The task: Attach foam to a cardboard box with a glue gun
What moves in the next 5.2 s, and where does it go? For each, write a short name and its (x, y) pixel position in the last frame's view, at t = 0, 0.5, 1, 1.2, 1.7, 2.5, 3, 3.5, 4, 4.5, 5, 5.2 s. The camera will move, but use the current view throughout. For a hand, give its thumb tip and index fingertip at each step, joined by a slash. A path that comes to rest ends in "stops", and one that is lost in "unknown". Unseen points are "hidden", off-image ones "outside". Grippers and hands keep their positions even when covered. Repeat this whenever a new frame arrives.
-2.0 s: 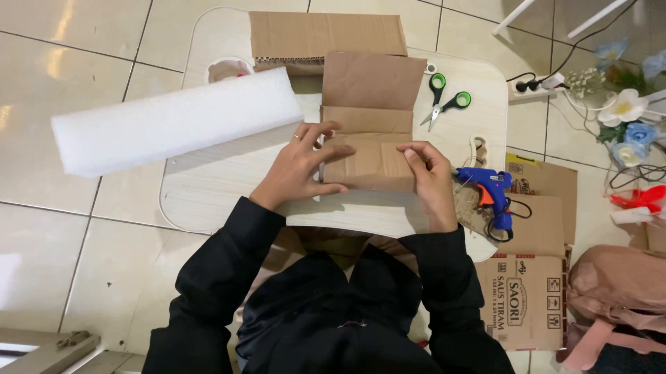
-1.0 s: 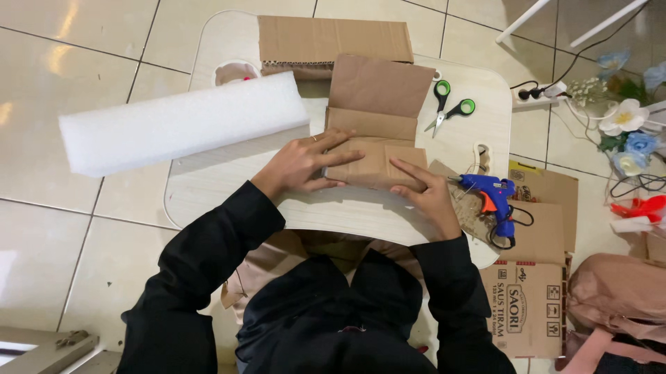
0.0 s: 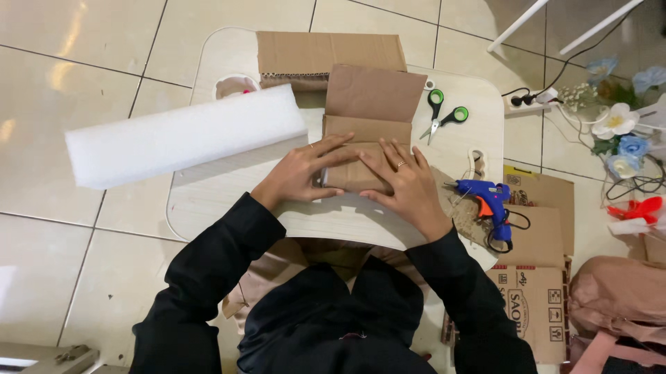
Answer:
folded cardboard box with foam insert: (368, 148) (365, 144) (364, 143) (365, 144) (366, 141) (357, 191) (347, 197) (345, 199) (350, 198) (354, 200) (356, 200) (360, 198)
left hand: (347, 194)/(359, 154) (342, 197)/(341, 135) (336, 172)/(339, 132) (335, 169)/(340, 132) (336, 169)/(348, 139) (323, 153)/(346, 136) (323, 144)/(352, 138) (323, 149)/(352, 141) (324, 149)/(352, 140) (343, 162)/(359, 156) (336, 155)/(359, 151) (334, 155)/(358, 151)
right hand: (358, 195)/(360, 154) (360, 189)/(361, 149) (356, 183)/(356, 144) (333, 189)/(335, 157) (361, 187)/(350, 155) (370, 215)/(379, 205) (345, 236)/(354, 225) (321, 264)/(330, 218) (357, 225)/(343, 213) (361, 227)/(346, 214) (391, 219)/(411, 218) (391, 237)/(397, 235)

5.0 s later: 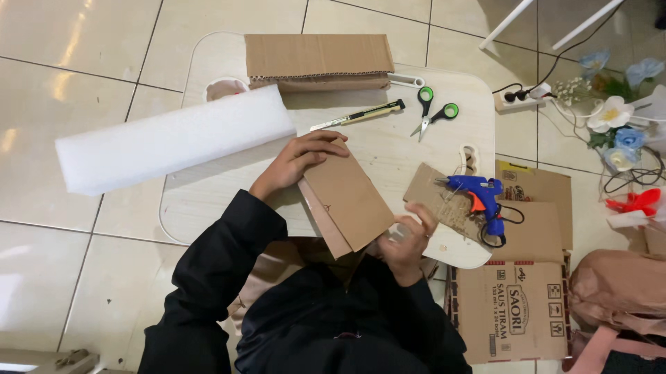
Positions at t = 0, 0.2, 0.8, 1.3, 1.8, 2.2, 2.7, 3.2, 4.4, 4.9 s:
folded cardboard box with foam insert: (346, 201) (350, 198) (349, 195) (354, 196) (350, 193) (346, 192) (351, 187) (353, 186) (379, 178) (382, 169)
left hand: (324, 156)/(346, 152) (321, 156)/(345, 152) (318, 152)/(345, 145) (326, 162)/(346, 156) (334, 235)/(383, 182) (343, 233)/(380, 185) (354, 231)/(385, 173) (365, 229)/(383, 174) (357, 229)/(371, 152) (362, 211)/(363, 134)
right hand: (382, 218)/(400, 217) (383, 236)/(388, 235) (388, 227)/(378, 219) (387, 218)/(379, 215) (387, 218)/(379, 213) (396, 217)/(386, 202) (366, 234)/(386, 207) (377, 232)/(409, 203) (337, 215)/(376, 161) (340, 213)/(370, 167)

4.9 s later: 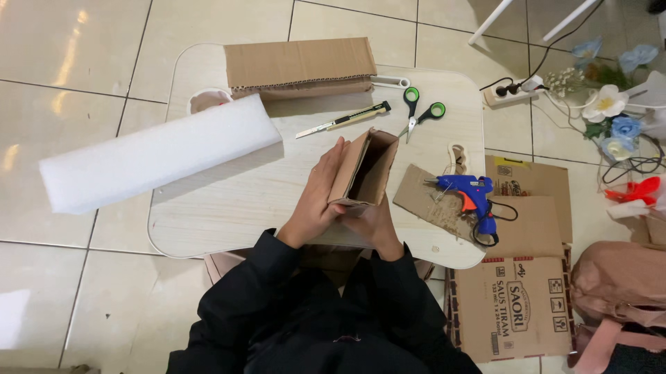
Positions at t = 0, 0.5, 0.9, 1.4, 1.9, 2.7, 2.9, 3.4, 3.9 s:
folded cardboard box with foam insert: (363, 171) (375, 179) (371, 178) (367, 183) (383, 177) (390, 188) (387, 190) (383, 205) (382, 203)
left hand: (341, 216)/(341, 138) (365, 226)/(344, 148) (362, 231)/(359, 155) (396, 223)/(400, 173) (342, 212)/(321, 153) (368, 223)/(349, 166) (373, 225)/(380, 191) (383, 269)/(372, 156) (393, 264)/(402, 175)
right hand: (325, 217)/(354, 170) (341, 218)/(362, 179) (360, 231)/(412, 182) (405, 200)/(404, 193) (423, 207)/(421, 194) (428, 210)/(424, 186) (422, 211)/(414, 195) (417, 222)/(407, 202) (413, 219)/(401, 197)

